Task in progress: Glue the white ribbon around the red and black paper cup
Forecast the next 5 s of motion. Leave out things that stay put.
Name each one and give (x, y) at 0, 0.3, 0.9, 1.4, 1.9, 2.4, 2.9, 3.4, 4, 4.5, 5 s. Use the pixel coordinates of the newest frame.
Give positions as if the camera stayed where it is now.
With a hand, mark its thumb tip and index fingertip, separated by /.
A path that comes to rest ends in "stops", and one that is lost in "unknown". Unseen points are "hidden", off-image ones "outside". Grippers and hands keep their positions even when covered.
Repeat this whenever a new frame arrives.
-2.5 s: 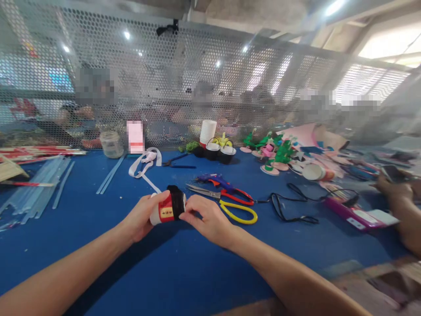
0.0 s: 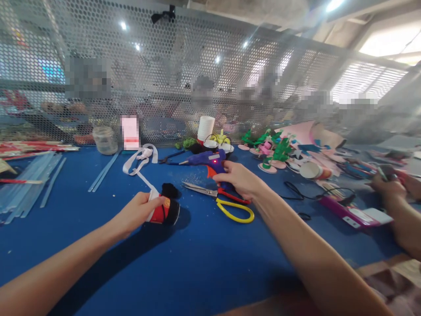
blue hot glue gun: (210, 162) (206, 187) (198, 209) (198, 213) (194, 219) (193, 220) (198, 211) (201, 202) (193, 224) (194, 222) (200, 199)
left hand: (168, 199)/(166, 211) (166, 198)/(163, 211) (165, 196)/(164, 208) (164, 196)/(161, 207) (163, 196)/(160, 208) (163, 196)/(159, 207) (164, 197)/(159, 209) (165, 199)/(158, 212) (161, 196)/(159, 208) (161, 196)/(156, 208) (163, 199)/(157, 213)
right hand: (211, 178)/(212, 172) (201, 200)/(200, 201) (199, 216)/(204, 223) (201, 220)/(202, 224) (201, 225)/(200, 228) (202, 226)/(198, 229) (203, 217)/(206, 223) (202, 215)/(210, 221) (201, 231)/(196, 232) (202, 229)/(197, 229) (200, 209)/(206, 216)

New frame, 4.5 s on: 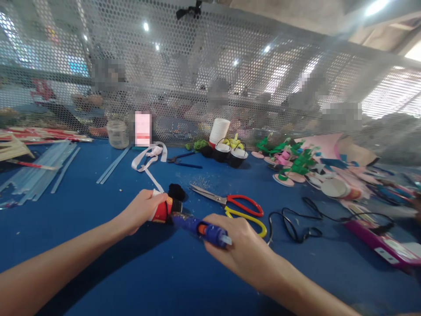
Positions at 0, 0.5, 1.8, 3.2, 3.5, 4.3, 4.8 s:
red and black paper cup: (166, 209) (169, 211) (169, 211) (177, 213) (179, 217) (175, 221) (184, 227)
blue hot glue gun: (203, 229) (212, 205) (213, 212) (225, 183) stops
black yarn bundle: (176, 191) (176, 191) (176, 191) hidden (181, 197) (181, 202) (181, 202)
left hand: (168, 195)/(163, 207) (171, 199)/(163, 213) (174, 201)/(164, 214) (177, 212)/(164, 228) (182, 215)/(168, 230) (179, 203)/(172, 214) (186, 214)/(173, 233)
right hand: (211, 238)/(205, 237) (210, 215)/(217, 224) (211, 225)/(220, 231) unknown

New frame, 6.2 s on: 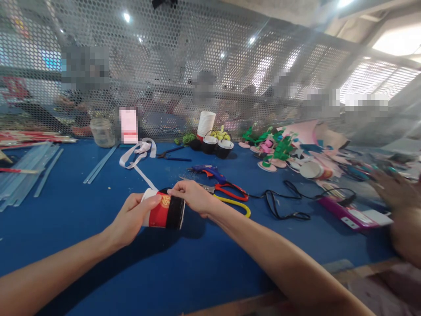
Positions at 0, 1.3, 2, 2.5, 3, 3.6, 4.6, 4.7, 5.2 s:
red and black paper cup: (164, 211) (151, 196) (152, 195) (148, 190) (152, 195) (158, 203) (158, 201) (157, 202) (155, 205)
blue hot glue gun: (210, 172) (210, 172) (210, 172) (210, 172) (210, 172) (210, 172) (206, 171) (205, 170) (200, 183)
left hand: (162, 197)/(159, 212) (147, 181)/(148, 186) (148, 180)/(150, 186) (143, 175)/(146, 177) unknown
right hand: (167, 192)/(173, 200) (177, 195)/(180, 200) (176, 189)/(179, 196) (164, 224)/(167, 230) (169, 210)/(169, 218) (172, 200)/(182, 204) (208, 174)/(211, 173) (208, 174)/(211, 169) (195, 196)/(195, 199)

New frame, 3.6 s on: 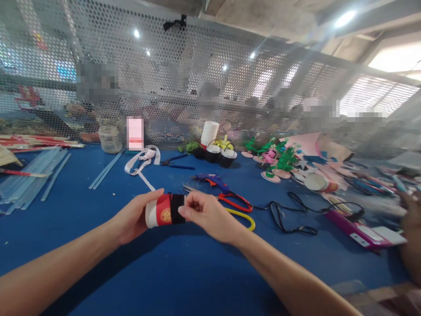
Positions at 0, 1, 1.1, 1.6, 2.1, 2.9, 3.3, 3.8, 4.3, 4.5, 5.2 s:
red and black paper cup: (166, 211) (166, 209) (165, 210) (162, 212) (158, 215) (160, 216) (161, 216) (163, 217) (163, 215) (163, 216) (160, 214)
blue hot glue gun: (213, 182) (211, 179) (210, 178) (207, 192) (200, 209) (196, 219) (202, 211) (205, 210) (205, 209) (204, 213) (198, 225)
left hand: (168, 193)/(173, 203) (168, 204)/(164, 216) (168, 204)/(162, 217) (166, 199)/(161, 207) (165, 205)/(163, 208) unknown
right hand: (180, 208)/(189, 212) (213, 182)/(216, 181) (213, 182)/(216, 178) (203, 205)/(203, 209) (198, 223)/(205, 230) (203, 227)/(202, 230) (205, 223)/(211, 229) (205, 223)/(218, 234) (206, 222)/(221, 234) (209, 222)/(213, 228) (207, 233)/(207, 235)

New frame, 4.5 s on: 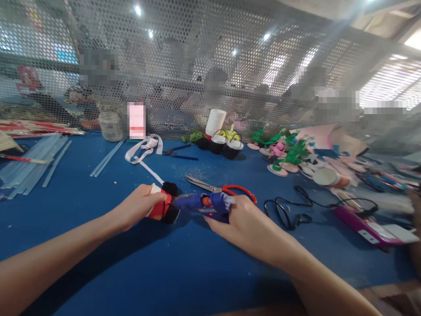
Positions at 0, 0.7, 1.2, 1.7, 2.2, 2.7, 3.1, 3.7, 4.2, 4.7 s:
red and black paper cup: (163, 206) (160, 204) (160, 204) (163, 204) (168, 204) (168, 203) (169, 202) stops
blue hot glue gun: (207, 205) (200, 216) (201, 216) (207, 198) (214, 190) (215, 190) (216, 187) (219, 191) (222, 162) (214, 171)
left hand: (169, 196)/(165, 204) (169, 194)/(167, 201) (169, 193)/(166, 200) (169, 197)/(161, 206) (170, 197)/(160, 208) (170, 199)/(158, 210) (170, 200)/(158, 211) (170, 199)/(158, 211) (167, 198)/(153, 209) (167, 200)/(152, 211)
right hand: (212, 214)/(216, 220) (210, 225)/(209, 227) (209, 225)/(210, 228) (207, 214)/(213, 224) (212, 205)/(219, 217) (214, 205)/(222, 218) (213, 203)/(221, 215) (214, 207)/(221, 217) (222, 167)/(224, 179) (211, 167)/(216, 175)

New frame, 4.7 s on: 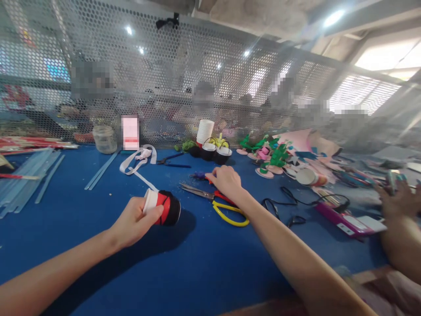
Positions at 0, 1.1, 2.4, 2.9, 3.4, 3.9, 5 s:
red and black paper cup: (162, 208) (166, 215) (172, 219) (171, 219) (170, 219) (164, 206) (165, 211)
black yarn bundle: (166, 192) (157, 194) (155, 195) (155, 195) (155, 196) hidden (153, 194)
left hand: (163, 208)/(149, 220) (169, 205)/(165, 214) (174, 216)/(165, 231) (171, 218)/(162, 231) (171, 217)/(161, 232) (168, 213)/(163, 224) (170, 203)/(163, 218)
right hand: (203, 174)/(208, 182) (183, 182)/(179, 177) (179, 191)/(174, 190) (173, 200)/(168, 199) (170, 204)/(167, 202) (178, 193)/(169, 195) (201, 177)/(197, 172)

